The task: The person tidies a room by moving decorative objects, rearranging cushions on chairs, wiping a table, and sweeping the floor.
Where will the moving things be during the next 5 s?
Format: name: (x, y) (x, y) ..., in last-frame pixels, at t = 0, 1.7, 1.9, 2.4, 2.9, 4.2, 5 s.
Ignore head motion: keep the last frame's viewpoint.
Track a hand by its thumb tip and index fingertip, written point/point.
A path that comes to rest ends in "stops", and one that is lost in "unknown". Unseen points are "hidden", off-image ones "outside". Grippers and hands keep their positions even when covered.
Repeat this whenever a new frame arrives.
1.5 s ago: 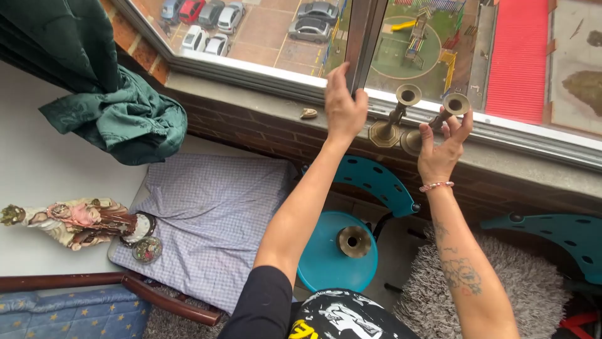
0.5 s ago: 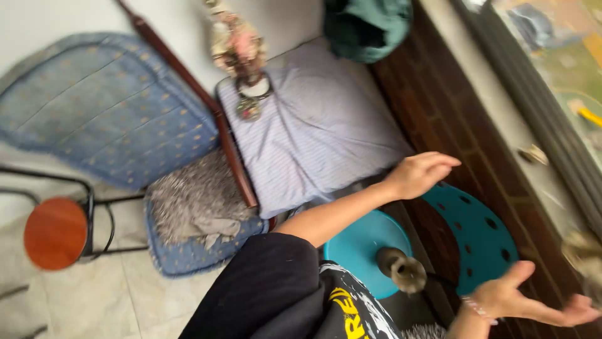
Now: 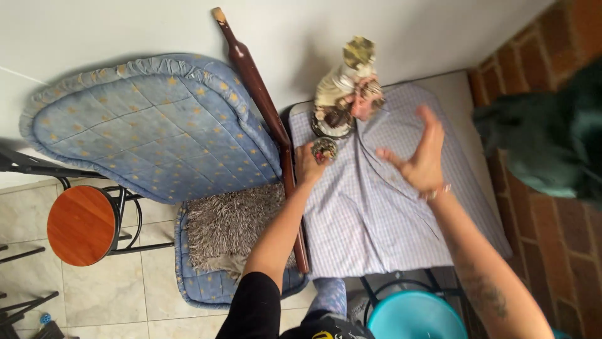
crowned religious statue: (346, 91) outside outside outside hidden outside hidden
small round glass jar: (325, 151) hidden outside outside outside outside hidden
right hand: (378, 156)/(420, 109) outside outside outside unknown

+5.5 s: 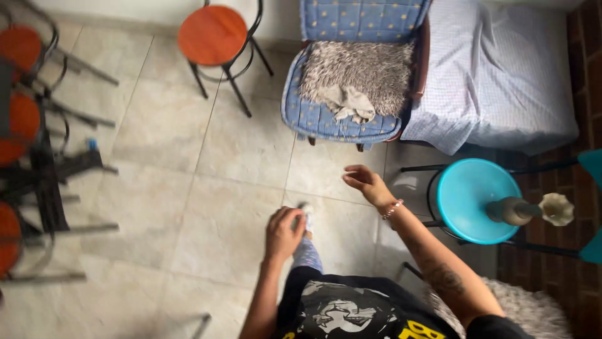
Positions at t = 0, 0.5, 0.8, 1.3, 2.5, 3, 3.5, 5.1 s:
beige cleaning rag: (347, 103) (347, 103) (341, 113) (392, 88) (413, 77) (411, 75) (336, 77) hidden
shaggy gray-brown cushion: (357, 75) (357, 75) (357, 75) (357, 75) (357, 75) (357, 64) (233, 44) (182, 192)
blue star-patterned backrest cushion: (362, 19) (362, 19) (362, 19) (362, 19) (362, 19) (362, 19) (362, 19) (324, 6)
wooden armchair with blue seat: (343, 113) (343, 113) (343, 113) (343, 113) (335, 105) (331, 69) stops
left hand: (302, 222)/(301, 221) (314, 151)/(314, 149) (319, 144)/(319, 145) (313, 95)/(308, 100) (284, 88)/(283, 98) (332, 50)/(314, 60) (229, 48)/(218, 54) (256, 22)/(258, 17)
right hand: (343, 184)/(345, 176) (349, 131)/(360, 118) (351, 129)/(346, 121) (417, 88)/(422, 92) (415, 84)/(433, 92) (412, 89)/(424, 84) (340, 84)/(339, 70) unknown

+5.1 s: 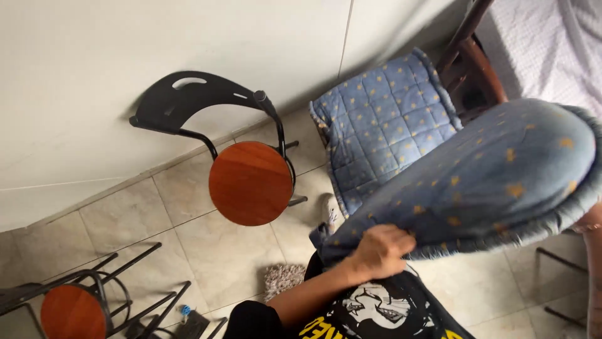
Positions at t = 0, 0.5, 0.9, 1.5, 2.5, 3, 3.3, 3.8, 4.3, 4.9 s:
beige cleaning rag: hidden hidden (344, 231) (409, 191) (524, 144) (543, 99) (574, 105) outside (559, 42) (588, 88)
blue star-patterned backrest cushion: (470, 184) (301, 190) (191, 134) (302, 155) stops
lilac checkered tablecloth: (550, 49) (550, 49) (550, 49) (550, 49) outside (584, 82) (588, 168) outside outside outside
left hand: (396, 249)/(401, 249) (208, 270)/(209, 272) (147, 122)/(132, 109) (416, 192)/(398, 173) (511, 135)/(504, 130) (532, 86)/(519, 87) (569, 93)/(547, 91) outside (566, 68)/(557, 53) (567, 98)/(580, 89)

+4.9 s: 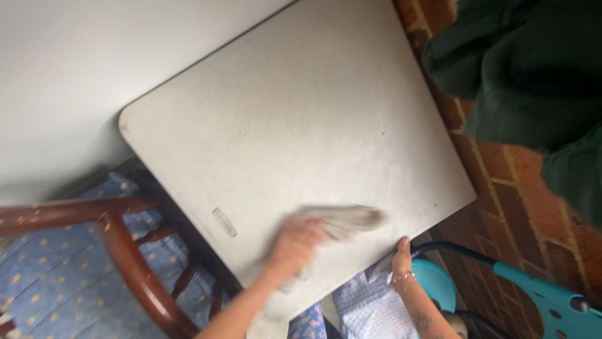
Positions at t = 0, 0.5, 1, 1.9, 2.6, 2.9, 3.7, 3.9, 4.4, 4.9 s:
beige cleaning rag: (334, 224) (382, 147) (370, 19) (338, 108) (249, 191) (289, 37) (312, 244) (372, 213) (428, 212) (299, 289)
lilac checkered tablecloth: (372, 306) (375, 282) (383, 274) (375, 315) (365, 289) (366, 290) (378, 313) (382, 325) (396, 324) outside
left hand: (312, 242)/(325, 228) (373, 159)/(388, 146) (380, 39)/(390, 15) (328, 133)/(348, 121) (240, 212)/(257, 193) (281, 61)/(295, 34) (318, 278)/(326, 261) (371, 246)/(392, 229) (401, 229)/(426, 230) (284, 326)/(297, 309)
right hand: (407, 237)/(404, 239) (413, 243)/(414, 248) (411, 249)/(413, 252) (394, 250)/(399, 243) (391, 237)/(393, 230) (398, 239)/(396, 235) (379, 257)/(379, 249) (377, 306)/(373, 293) outside/(371, 315) outside

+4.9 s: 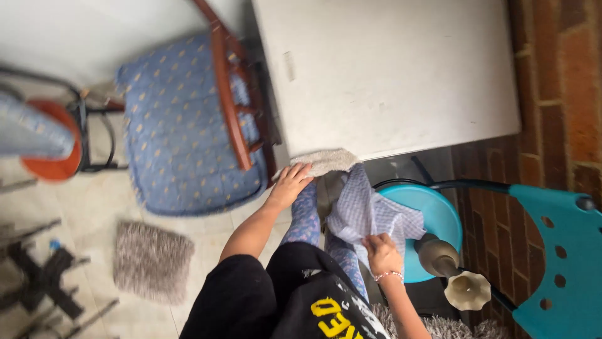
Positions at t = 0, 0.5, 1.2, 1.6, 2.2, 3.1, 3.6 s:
beige cleaning rag: (322, 162) (222, 195) (166, 119) hidden hidden hidden hidden
lilac checkered tablecloth: (369, 218) (338, 227) (199, 174) (147, 145) stops
wooden armchair with blue seat: (193, 127) (193, 127) (193, 127) (188, 133) (207, 127) (157, 137) (145, 121)
left hand: (297, 186)/(313, 178) (225, 218)/(226, 199) (167, 165)/(161, 154) (189, 178)/(183, 172) (181, 192)/(174, 186) (182, 151)/(180, 144) (291, 81)/(277, 93)
right hand: (362, 242)/(366, 240) (316, 224)/(318, 220) (151, 177)/(163, 158) (246, 133)/(268, 121) (237, 110)/(260, 94) (214, 135)/(230, 122) (468, 146)/(455, 159)

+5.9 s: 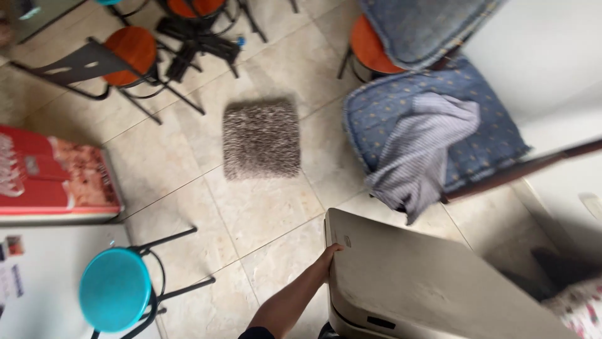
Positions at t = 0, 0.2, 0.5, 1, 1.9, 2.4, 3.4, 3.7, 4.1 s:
off-white folding table: (428, 282) (394, 267) (357, 189) (351, 185) (373, 174) (369, 170) stops
left hand: (345, 248)/(347, 255) (327, 227)/(329, 235) (313, 160)/(311, 175) (328, 127)/(314, 137) (356, 87)/(337, 98) (328, 79)/(318, 82) (443, 328)/(443, 325) (458, 294)/(453, 293) (558, 326)/(537, 303)

